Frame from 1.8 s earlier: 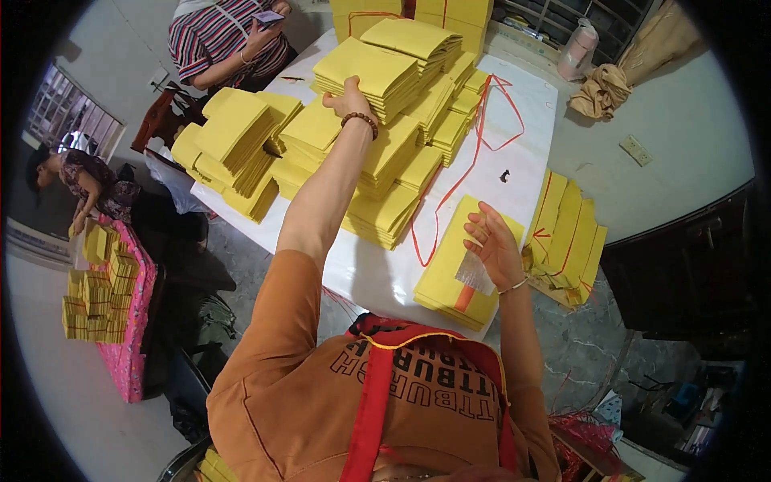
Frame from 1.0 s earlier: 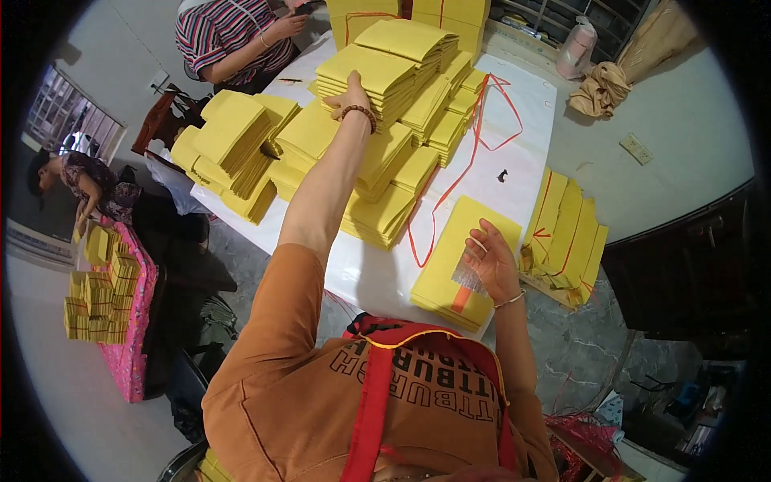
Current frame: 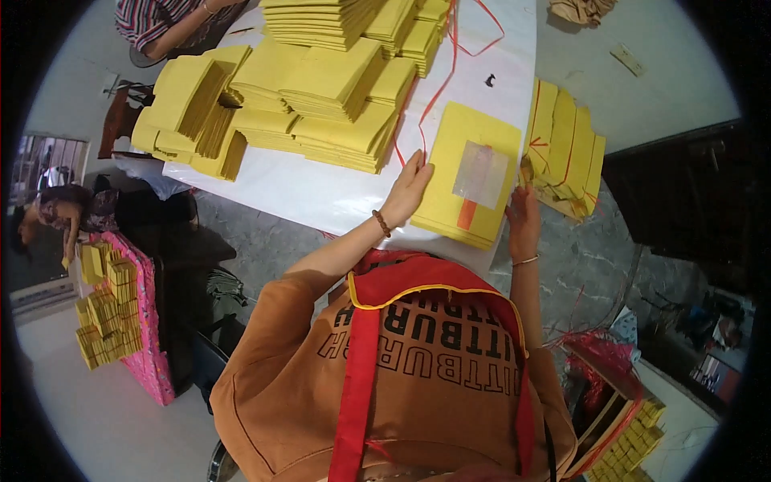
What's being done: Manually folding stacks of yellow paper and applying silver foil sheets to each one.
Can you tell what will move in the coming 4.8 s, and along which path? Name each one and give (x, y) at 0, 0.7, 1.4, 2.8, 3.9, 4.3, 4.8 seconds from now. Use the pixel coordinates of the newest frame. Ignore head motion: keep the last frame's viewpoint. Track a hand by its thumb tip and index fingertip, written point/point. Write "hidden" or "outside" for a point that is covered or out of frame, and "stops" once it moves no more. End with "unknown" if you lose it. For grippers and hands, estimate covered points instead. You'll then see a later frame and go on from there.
left hand: (426, 165)/(419, 152) (433, 169)/(431, 159) (443, 230)/(461, 204) (439, 226)/(471, 229) (441, 232)/(469, 223) (440, 235)/(455, 198) (439, 236)/(454, 195)
right hand: (531, 196)/(526, 184) (512, 200)/(506, 187) (515, 201)/(507, 184) (498, 219)/(504, 202) (503, 201)/(509, 187) (502, 200)/(510, 185) (482, 236)/(497, 214)

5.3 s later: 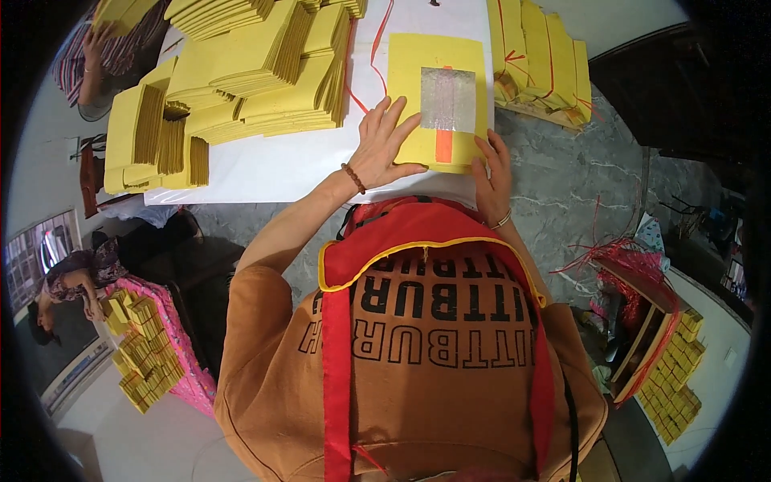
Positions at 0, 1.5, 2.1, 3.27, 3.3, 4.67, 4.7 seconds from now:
left hand: (423, 171)/(419, 116) (421, 144)/(414, 140) (418, 138)/(416, 139) (422, 148)/(440, 142) (425, 151)/(446, 144) (408, 142)/(418, 108) (404, 137)/(412, 103)
right hand: (473, 161)/(476, 139) (477, 149)/(470, 145) (472, 151)/(470, 143) (470, 149)/(475, 129) (470, 149)/(475, 129) (472, 136)/(476, 129) (472, 136)/(476, 129)

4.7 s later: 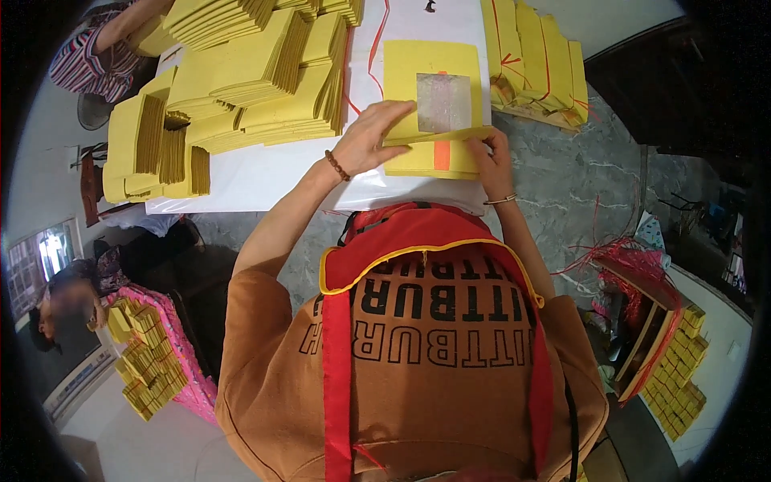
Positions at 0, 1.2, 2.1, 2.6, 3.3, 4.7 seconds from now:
yellow paper sheets with silver foil: (434, 99) (440, 115) (432, 111) (444, 110) (443, 105) (438, 107)
left hand: (402, 144)/(410, 110) (402, 128)/(397, 123) (401, 118)/(398, 113) (441, 130)/(445, 101) (441, 143)/(446, 108) (436, 131)/(442, 110)
right hand: (470, 141)/(474, 134) (467, 148)/(465, 138) (464, 134)/(472, 116) (464, 134)/(472, 116) (427, 173)/(446, 137) (504, 96)/(490, 76)

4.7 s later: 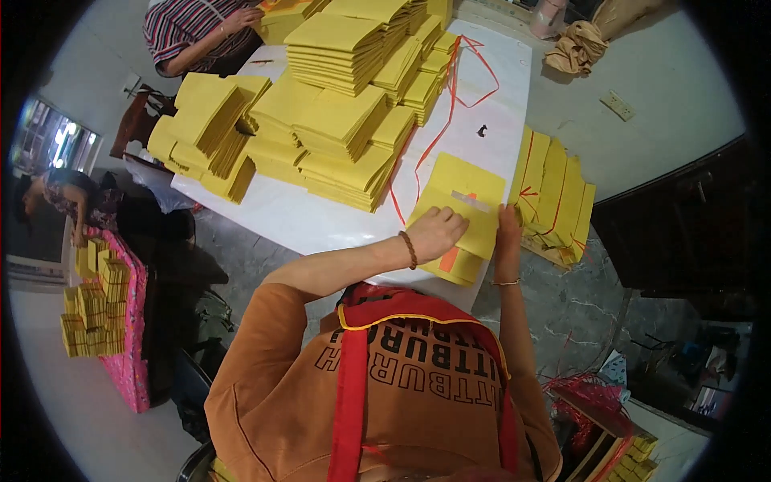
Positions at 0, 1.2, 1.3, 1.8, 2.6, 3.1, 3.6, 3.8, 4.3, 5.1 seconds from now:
yellow paper sheets with silver foil: (461, 221) (338, 228) stops
yellow paper sheets with silver foil: hidden (454, 219) (454, 219) (455, 219) (458, 217) (459, 213) (458, 212) (461, 212) (454, 243) (452, 235)
left hand: (451, 238)/(462, 223) (343, 257)/(344, 230) (341, 253)/(342, 230) (421, 264)/(433, 251) (428, 252)/(428, 247) (427, 244)/(425, 241) (429, 235)/(424, 234) (422, 256)/(437, 230) (408, 244)/(431, 240) (420, 235)/(417, 232)
right hand: (514, 225)/(508, 205) (487, 242)/(494, 227) (477, 246)/(482, 232) (469, 250)/(471, 240) (481, 242)/(470, 240) (485, 247)/(473, 240) (470, 254)/(472, 238) (471, 254)/(472, 239) (477, 285)/(471, 273) (473, 258)/(483, 243)

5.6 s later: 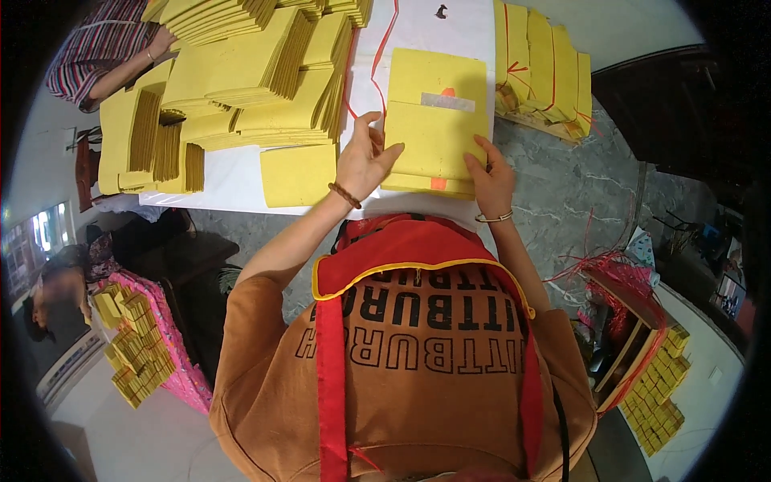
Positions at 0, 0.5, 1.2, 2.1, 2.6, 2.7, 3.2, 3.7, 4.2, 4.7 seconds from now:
yellow paper sheets with silver foil: (435, 141) (437, 139) (431, 145) (293, 200) (300, 179) stops
left hand: (396, 148)/(382, 126) (445, 172)/(451, 134) (434, 179)/(445, 147) (299, 209)/(305, 185) (324, 208)/(315, 175) (323, 207)/(314, 176) (410, 185)/(420, 164) (412, 180)/(423, 164) (418, 170)/(414, 164) (412, 170)/(410, 168)
right hand: (468, 159)/(476, 141) (463, 165)/(480, 140) (471, 191)/(474, 153) (508, 158)/(492, 137) (495, 157)/(479, 147) (490, 158)/(478, 149) (464, 162)/(464, 152) (466, 158)/(464, 149) (468, 154)/(463, 147) (475, 149)/(463, 146)

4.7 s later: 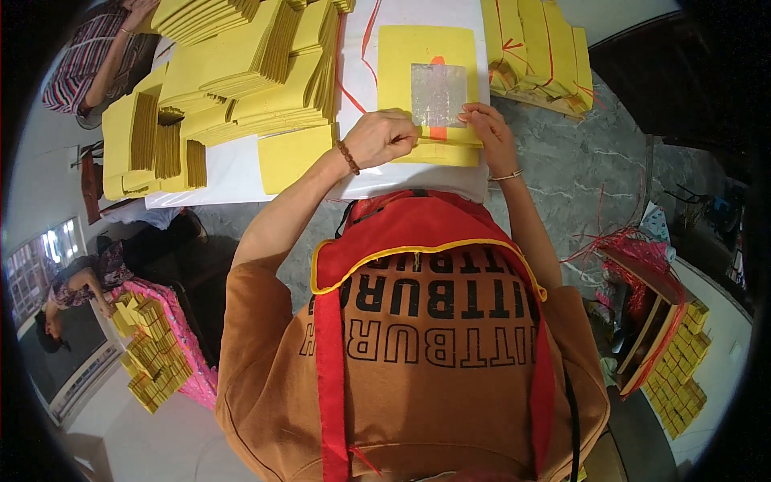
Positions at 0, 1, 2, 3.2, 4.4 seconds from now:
left hand: (410, 142)/(408, 140) (413, 162)/(428, 142) (414, 158)/(428, 138) (409, 142)/(412, 139) (420, 160)/(414, 141)
right hand: (473, 117)/(461, 117) (465, 135)/(461, 123) (466, 133)/(463, 123) (468, 147)/(481, 119) (468, 139)/(479, 116)

